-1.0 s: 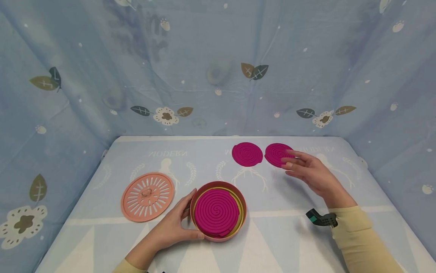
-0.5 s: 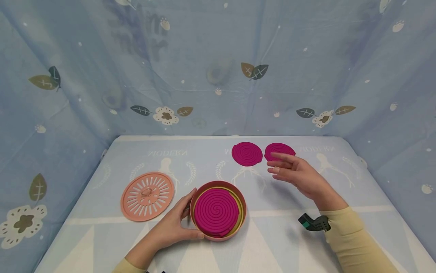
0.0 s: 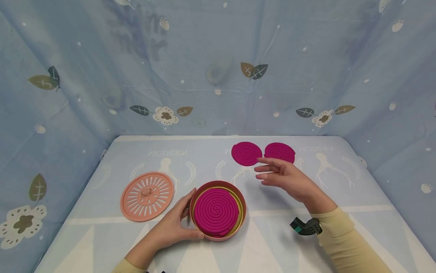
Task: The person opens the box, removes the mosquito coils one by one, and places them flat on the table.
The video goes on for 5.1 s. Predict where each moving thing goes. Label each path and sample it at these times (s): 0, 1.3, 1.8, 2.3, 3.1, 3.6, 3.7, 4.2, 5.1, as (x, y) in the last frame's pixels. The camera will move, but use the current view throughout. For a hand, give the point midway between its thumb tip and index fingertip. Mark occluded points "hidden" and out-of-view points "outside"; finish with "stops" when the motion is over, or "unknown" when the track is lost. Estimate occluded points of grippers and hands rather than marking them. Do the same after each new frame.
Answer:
right hand: (257, 169) (235, 180) (229, 185) (224, 188) (224, 187) (224, 186) (223, 187) (224, 190) (226, 198)

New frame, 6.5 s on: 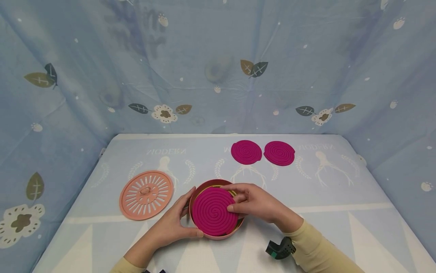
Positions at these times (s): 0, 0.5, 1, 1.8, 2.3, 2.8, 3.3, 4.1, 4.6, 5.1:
magenta spiral mosquito coil: (215, 211) (217, 202) (223, 195) (235, 185) (245, 177) (255, 170) (267, 162) (286, 154) (294, 151) (303, 151)
right hand: (223, 200) (227, 192) (233, 186) (246, 178) (256, 171) (266, 165) (278, 159) (298, 152) (306, 150) (315, 150)

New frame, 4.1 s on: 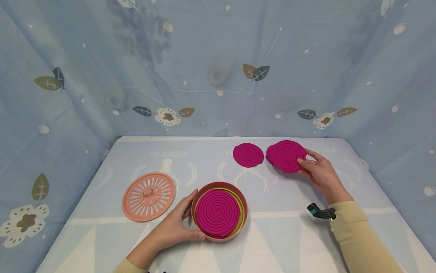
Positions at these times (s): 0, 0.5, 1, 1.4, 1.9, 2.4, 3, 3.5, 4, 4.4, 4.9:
magenta spiral mosquito coil: (287, 156) (295, 154) (305, 154) (310, 154) (316, 156) stops
right hand: (300, 154) (308, 153) (317, 153) (322, 154) (327, 156) (326, 157) (334, 160) (338, 161) (337, 160) (330, 158) (307, 157)

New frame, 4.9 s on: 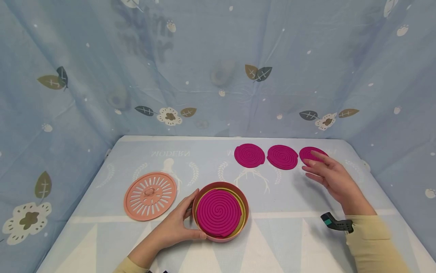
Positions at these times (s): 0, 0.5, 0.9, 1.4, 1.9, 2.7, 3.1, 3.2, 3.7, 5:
right hand: (308, 158) (290, 160) (277, 162) (261, 168) (242, 175) (228, 187) (226, 191) (226, 191) (225, 192) (227, 184)

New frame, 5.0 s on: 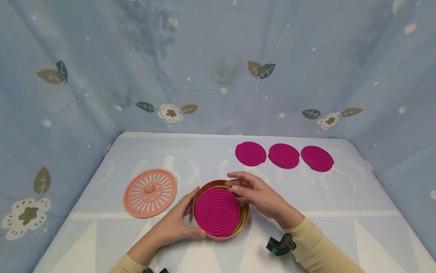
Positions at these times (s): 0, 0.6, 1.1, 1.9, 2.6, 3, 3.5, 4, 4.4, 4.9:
magenta spiral mosquito coil: (218, 212) (217, 212) (217, 211) (218, 211) (224, 206) (229, 202) (236, 196) (246, 190) (255, 184) (260, 182)
right hand: (228, 183) (230, 187) (232, 196) (230, 200) (237, 197) (243, 194) (251, 189) (262, 185) (271, 182) (275, 181)

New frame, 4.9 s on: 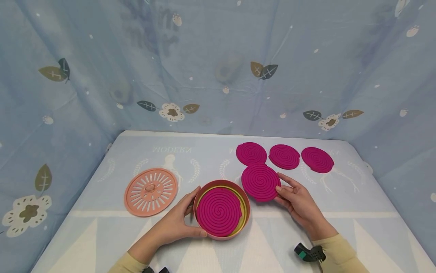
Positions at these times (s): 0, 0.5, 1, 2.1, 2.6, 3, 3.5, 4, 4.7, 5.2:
right hand: (276, 181) (274, 183) (273, 184) (282, 191) (282, 193) unknown

